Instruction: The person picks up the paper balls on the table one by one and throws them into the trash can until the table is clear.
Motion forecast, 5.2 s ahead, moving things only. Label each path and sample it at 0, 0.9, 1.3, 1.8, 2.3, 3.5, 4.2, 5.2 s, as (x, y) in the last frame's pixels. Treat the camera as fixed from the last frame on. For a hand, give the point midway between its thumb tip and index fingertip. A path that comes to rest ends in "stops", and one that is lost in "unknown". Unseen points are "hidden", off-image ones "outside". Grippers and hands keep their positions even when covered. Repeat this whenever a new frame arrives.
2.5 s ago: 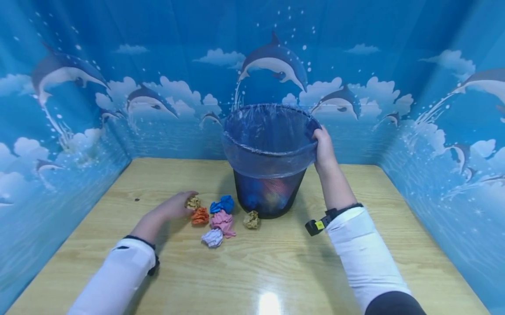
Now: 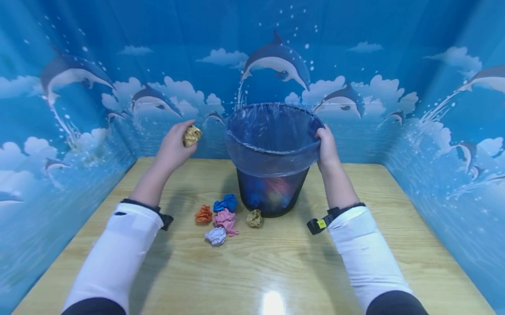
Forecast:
tan crumpled paper ball: (192, 135) (219, 105) (241, 100) (261, 103) (271, 111) hidden hidden hidden
left hand: (193, 132) (224, 99) (246, 96) (266, 98) (277, 108) unknown

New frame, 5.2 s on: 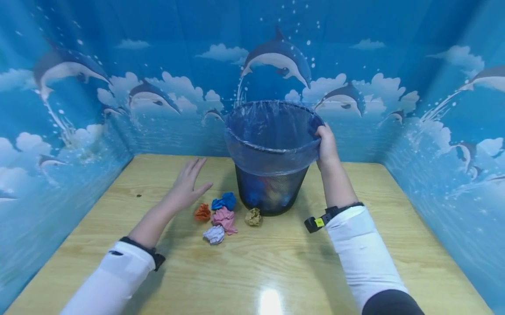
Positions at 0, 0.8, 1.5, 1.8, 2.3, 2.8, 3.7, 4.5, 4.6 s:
orange crumpled paper ball: (202, 213) (202, 213) (206, 210) (207, 211) (207, 211) (204, 209) (200, 193) (195, 161) (195, 157)
left hand: (206, 170) (212, 198) (214, 208) (213, 211) (212, 213) (210, 211) (205, 195) (202, 162) (202, 157)

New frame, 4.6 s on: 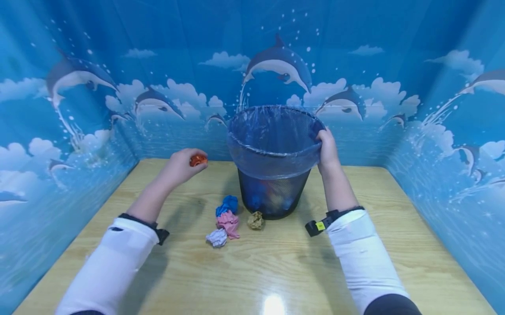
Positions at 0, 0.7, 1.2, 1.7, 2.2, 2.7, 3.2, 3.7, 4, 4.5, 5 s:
orange crumpled paper ball: (198, 160) (204, 130) (220, 118) (237, 116) (255, 120) (266, 129) (267, 128) (275, 201) stops
left hand: (205, 160) (212, 129) (228, 117) (246, 115) (264, 120) (275, 130) (276, 124) (273, 113) (266, 112) (252, 116) unknown

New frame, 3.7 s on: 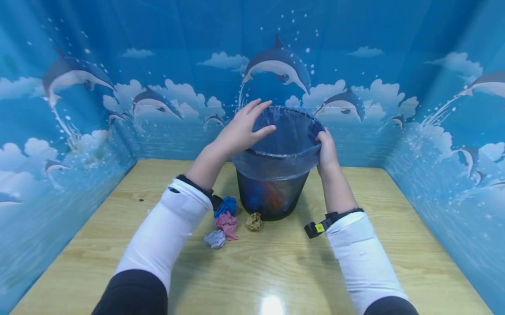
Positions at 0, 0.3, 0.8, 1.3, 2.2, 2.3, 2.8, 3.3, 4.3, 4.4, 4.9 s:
left hand: (272, 114) (265, 113) (251, 116) unknown

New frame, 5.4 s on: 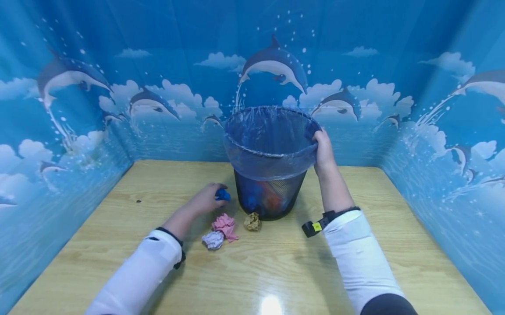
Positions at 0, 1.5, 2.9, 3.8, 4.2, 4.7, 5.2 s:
blue crumpled paper ball: (223, 194) (198, 140) (231, 110) (263, 115) (265, 117) hidden hidden
left hand: (225, 195) (201, 137) (235, 104) (269, 112) stops

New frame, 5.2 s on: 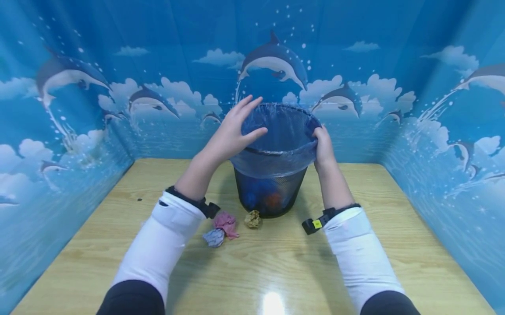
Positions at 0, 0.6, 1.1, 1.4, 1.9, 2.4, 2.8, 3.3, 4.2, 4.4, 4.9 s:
white crumpled paper ball: (214, 237) (214, 237) (214, 237) (214, 237) (214, 237) (214, 237) (214, 237) (216, 237) (216, 229) (215, 226) (213, 217)
pink crumpled paper ball: (226, 224) (226, 224) (226, 224) (226, 224) (226, 224) (226, 224) (226, 224) (226, 224) (228, 221) (228, 217) (228, 211)

